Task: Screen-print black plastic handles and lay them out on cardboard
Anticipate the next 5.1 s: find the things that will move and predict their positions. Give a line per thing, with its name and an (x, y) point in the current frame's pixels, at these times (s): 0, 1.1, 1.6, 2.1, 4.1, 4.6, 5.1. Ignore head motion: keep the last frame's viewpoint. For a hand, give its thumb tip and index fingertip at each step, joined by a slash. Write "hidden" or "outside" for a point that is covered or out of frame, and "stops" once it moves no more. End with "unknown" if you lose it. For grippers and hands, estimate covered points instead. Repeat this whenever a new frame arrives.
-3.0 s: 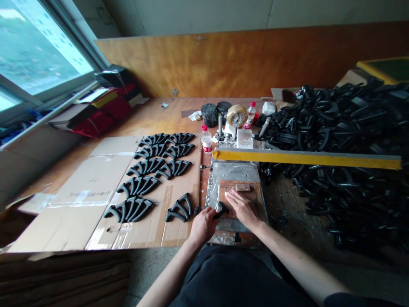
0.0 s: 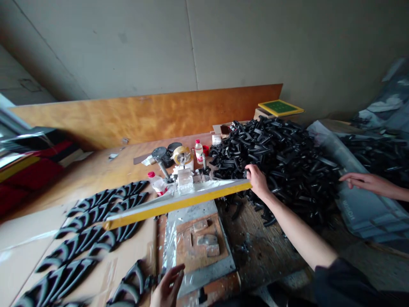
metal screen-printing frame with yellow edge: (182, 202) (194, 207) (203, 237) (200, 237) (186, 200) (186, 200) (184, 240)
small ink squeegee: (185, 178) (185, 178) (191, 207) (199, 246) (184, 178) stops
black plastic handle: hidden (190, 241) hidden hidden hidden outside outside
left hand: (182, 272)/(183, 268) (139, 211)/(155, 211) (176, 252)/(171, 239) (175, 252)/(173, 241) unknown
right hand: (248, 174)/(244, 169) (202, 259)/(199, 254) (197, 209)/(194, 197) (206, 242)/(203, 247) (242, 185)/(243, 185) (202, 235)/(195, 236) unknown

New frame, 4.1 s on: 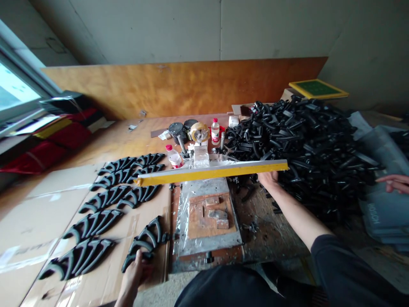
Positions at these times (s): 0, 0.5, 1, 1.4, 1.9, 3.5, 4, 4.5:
metal screen-printing frame with yellow edge: (214, 171) (214, 171) (204, 213) (212, 212) (212, 212) (221, 171) stops
small ink squeegee: (201, 155) (201, 155) (201, 155) (204, 191) (206, 212) (200, 154) stops
black plastic handle: hidden (119, 267) (119, 267) (119, 267) (119, 267) (119, 267) (119, 267) (121, 254)
black plastic handle: hidden (205, 211) hidden hidden hidden (129, 289) (128, 263) (123, 266)
black plastic handle: hidden hidden hidden hidden hidden (247, 194) (212, 209) hidden
right hand: (259, 171)/(260, 172) (214, 210)/(208, 210) unknown

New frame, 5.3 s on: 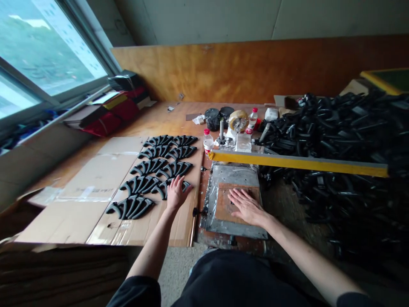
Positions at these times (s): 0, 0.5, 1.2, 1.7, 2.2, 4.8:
metal screen-printing frame with yellow edge: (294, 163) (273, 202) (249, 203) (251, 203) (297, 167) (256, 202)
small ink squeegee: (243, 143) (243, 143) (243, 212) (243, 192) (245, 146) (245, 146)
left hand: (190, 186)/(184, 177) (214, 181)/(220, 181) (219, 203)/(216, 195) (221, 202)/(217, 194) (213, 156)/(219, 156) (215, 194)/(219, 190)

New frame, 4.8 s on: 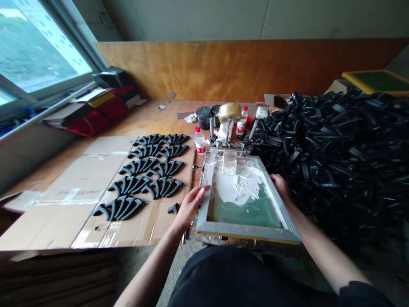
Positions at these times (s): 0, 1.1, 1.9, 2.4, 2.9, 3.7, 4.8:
metal screen-printing frame with yellow edge: (243, 195) (238, 196) (262, 153) (262, 153) (262, 153) (240, 196) (239, 196)
small ink squeegee: (229, 161) (234, 196) (232, 140) (232, 140) (232, 140) (232, 140) (229, 177)
black plastic handle: hidden hidden (224, 194) (202, 204) (174, 216) stops
left hand: (204, 190)/(208, 186) (209, 201)/(207, 193) (223, 195)/(229, 202) unknown
right hand: (258, 181)/(257, 178) (232, 196)/(228, 194) (227, 199)/(230, 198) (294, 169)/(294, 170) (243, 198)/(233, 193) (266, 178)/(263, 173) (228, 185)/(223, 176)

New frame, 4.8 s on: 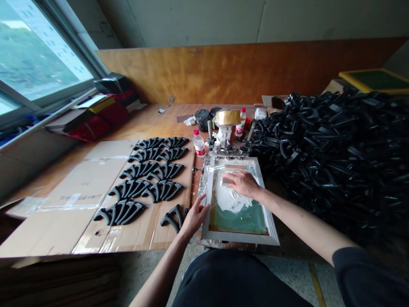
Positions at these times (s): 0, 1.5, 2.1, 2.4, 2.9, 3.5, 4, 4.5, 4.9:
metal screen-printing frame with yellow edge: (238, 199) (264, 157) (264, 157) (264, 157) (248, 178) (234, 197) (235, 198) (262, 165) (263, 157)
small ink squeegee: (228, 180) (231, 142) (231, 142) (231, 142) (231, 142) (230, 204) (231, 193) (233, 143) (233, 143)
black plastic handle: hidden hidden (229, 192) (224, 196) hidden hidden hidden (230, 197) (213, 212)
left hand: (209, 204)/(206, 196) (170, 223)/(171, 237) (184, 188)/(184, 194) (195, 168)/(198, 173) unknown
right hand: (227, 187)/(222, 179) (261, 187)/(259, 190) (228, 191)/(233, 195) (223, 201)/(222, 197) unknown

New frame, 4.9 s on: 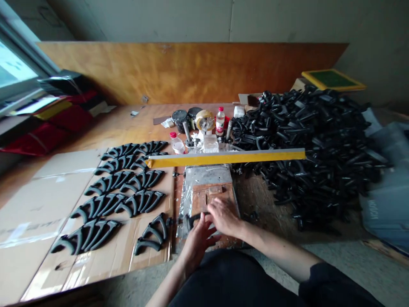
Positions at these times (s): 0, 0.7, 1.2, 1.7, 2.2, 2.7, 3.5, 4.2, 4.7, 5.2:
metal screen-printing frame with yellow edge: (227, 158) (227, 158) (227, 158) (221, 198) (218, 197) (220, 197) (248, 162) (238, 147) stops
small ink squeegee: (210, 143) (210, 143) (210, 143) (210, 143) (210, 188) (211, 199) (210, 142) stops
black plastic handle: (164, 224) (164, 224) (164, 224) (164, 224) (164, 224) (164, 224) hidden (151, 225) (154, 221) (156, 224)
black plastic handle: (157, 234) (157, 234) (157, 234) (157, 234) (157, 234) (157, 234) (157, 234) (157, 234) (147, 225) (147, 225)
black plastic handle: (148, 244) (148, 244) (148, 244) (148, 244) (148, 244) (148, 244) (148, 244) (148, 244) (135, 231) (139, 229)
black plastic handle: (195, 218) hidden hidden (136, 250) (136, 250) (136, 250) (136, 250) (136, 250) (127, 236) (129, 235)
black plastic handle: hidden (264, 173) (208, 199) hidden hidden hidden (209, 200) (125, 272) (113, 245) (119, 244)
right hand: (208, 211)/(211, 211) (261, 177)/(264, 171) (215, 201)/(208, 195) (248, 177)/(246, 179) (213, 191)/(215, 190) (219, 199)/(214, 200) (240, 169)/(241, 171) (156, 235)/(161, 226) (147, 238)/(156, 230) (149, 201)/(154, 198)

